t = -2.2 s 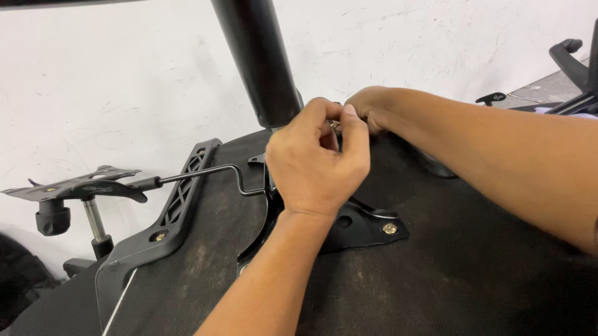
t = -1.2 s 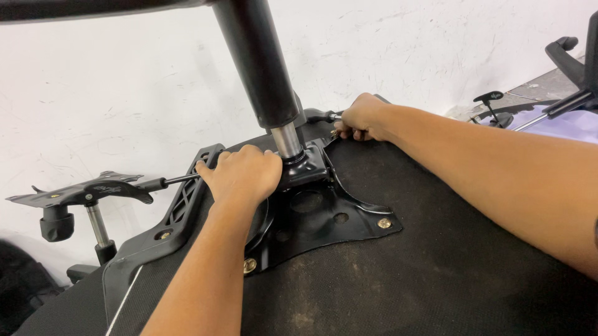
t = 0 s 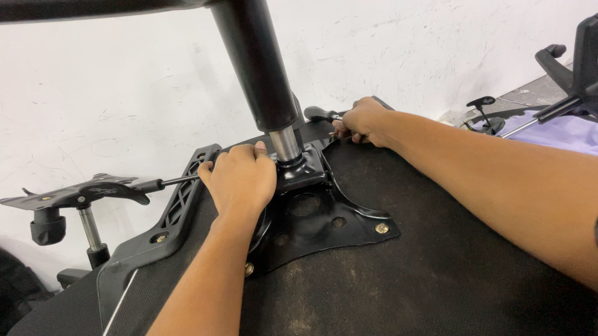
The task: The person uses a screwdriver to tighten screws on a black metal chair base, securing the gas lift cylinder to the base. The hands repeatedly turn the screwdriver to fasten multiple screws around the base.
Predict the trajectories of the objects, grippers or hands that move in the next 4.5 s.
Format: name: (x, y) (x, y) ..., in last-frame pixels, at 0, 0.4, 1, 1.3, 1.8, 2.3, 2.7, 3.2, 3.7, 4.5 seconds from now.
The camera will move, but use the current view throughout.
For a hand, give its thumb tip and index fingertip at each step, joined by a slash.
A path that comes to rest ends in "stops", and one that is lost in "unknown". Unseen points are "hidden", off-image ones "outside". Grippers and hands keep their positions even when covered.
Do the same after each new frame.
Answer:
black-handled screwdriver: (333, 116) (347, 82) (368, 66) (368, 67) (348, 65) (339, 68) (338, 69) (337, 68) (337, 69) (326, 70)
left hand: (257, 145)/(261, 166) (246, 136)/(254, 152) (256, 101)/(259, 115) (272, 49)/(286, 62) (339, 75)/(344, 83) (340, 78)/(337, 85) (339, 80)/(335, 88) (338, 78)/(334, 88) (338, 78)/(333, 88) (336, 57)/(329, 67)
right hand: (336, 124)/(340, 132) (352, 90)/(347, 95) (343, 87)/(338, 102) (340, 88)/(336, 102) (336, 92)/(336, 105) (330, 95)/(333, 112) (330, 96)/(333, 112) (326, 95)/(333, 112) (327, 96)/(333, 113) (326, 109)/(331, 118)

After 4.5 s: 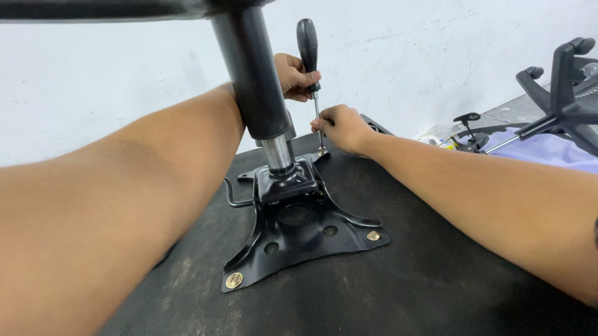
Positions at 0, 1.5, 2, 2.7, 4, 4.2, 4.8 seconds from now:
left hand: (322, 73)/(316, 82) (314, 74)/(315, 79) (313, 68)/(314, 75) (309, 64)/(316, 72) (308, 61)/(314, 69) (308, 58)/(312, 72) (312, 59)/(311, 74)
right hand: (313, 122)/(317, 131) (313, 130)/(323, 136) (311, 132)/(322, 137) (312, 134)/(321, 137) (312, 131)/(322, 136) (312, 134)/(327, 142) (309, 133)/(322, 139)

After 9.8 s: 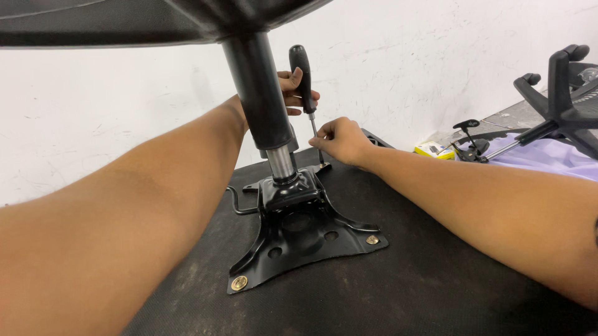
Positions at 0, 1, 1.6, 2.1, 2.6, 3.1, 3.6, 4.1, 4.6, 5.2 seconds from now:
left hand: (303, 68)/(308, 83) (309, 76)/(308, 82) (309, 72)/(310, 79) (305, 71)/(305, 79) (305, 68)/(307, 80) (300, 64)/(306, 83) (304, 71)/(305, 81) (310, 76)/(307, 79) (303, 75)/(309, 81) (310, 79)/(308, 82)

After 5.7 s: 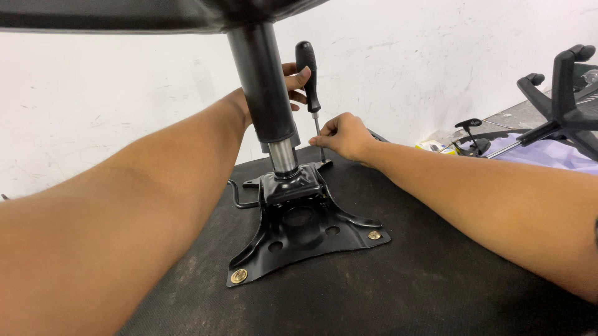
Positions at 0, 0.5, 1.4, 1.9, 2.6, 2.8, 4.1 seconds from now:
black-handled screwdriver: (312, 103) (310, 102) (309, 104) (308, 103) (308, 104) (308, 104) (191, 116)
left hand: (313, 71)/(310, 77) (305, 68)/(308, 74) (316, 79)/(304, 87) (313, 74)/(303, 78) (313, 76)/(303, 85) (309, 74)/(303, 81) (145, 117)/(180, 109)
right hand: (312, 142)/(330, 148) (312, 139)/(328, 148) (312, 138)/(321, 148) (311, 137)/(318, 143) (312, 140)/(320, 145) (313, 141)/(321, 146) (331, 130)/(317, 130)

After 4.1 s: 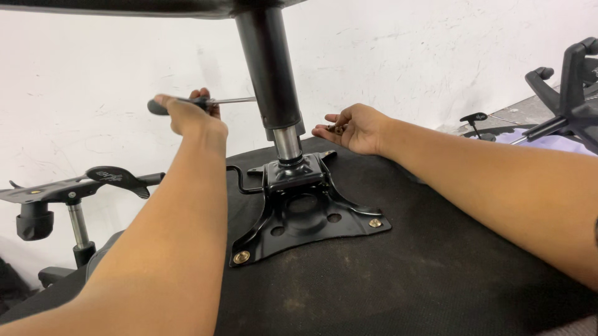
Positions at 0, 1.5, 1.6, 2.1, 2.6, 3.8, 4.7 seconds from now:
black-handled screwdriver: (201, 102) (209, 144) (208, 144) (229, 146) (243, 142) (198, 131) (235, 155)
brass screw: (330, 128) (331, 130) (330, 128) hidden hidden hidden (257, 159)
left hand: (155, 102)/(190, 95) (203, 120)/(207, 131) (204, 120)/(207, 131) (245, 134)/(241, 139) (263, 137)/(270, 137) (197, 116)/(198, 121) (252, 152)/(254, 156)
right hand: (340, 120)/(326, 120) (323, 123)/(321, 131) (322, 122)/(321, 130) (291, 116)/(291, 126) (269, 123)/(272, 135) (284, 55)/(285, 63) (289, 1)/(260, 29)

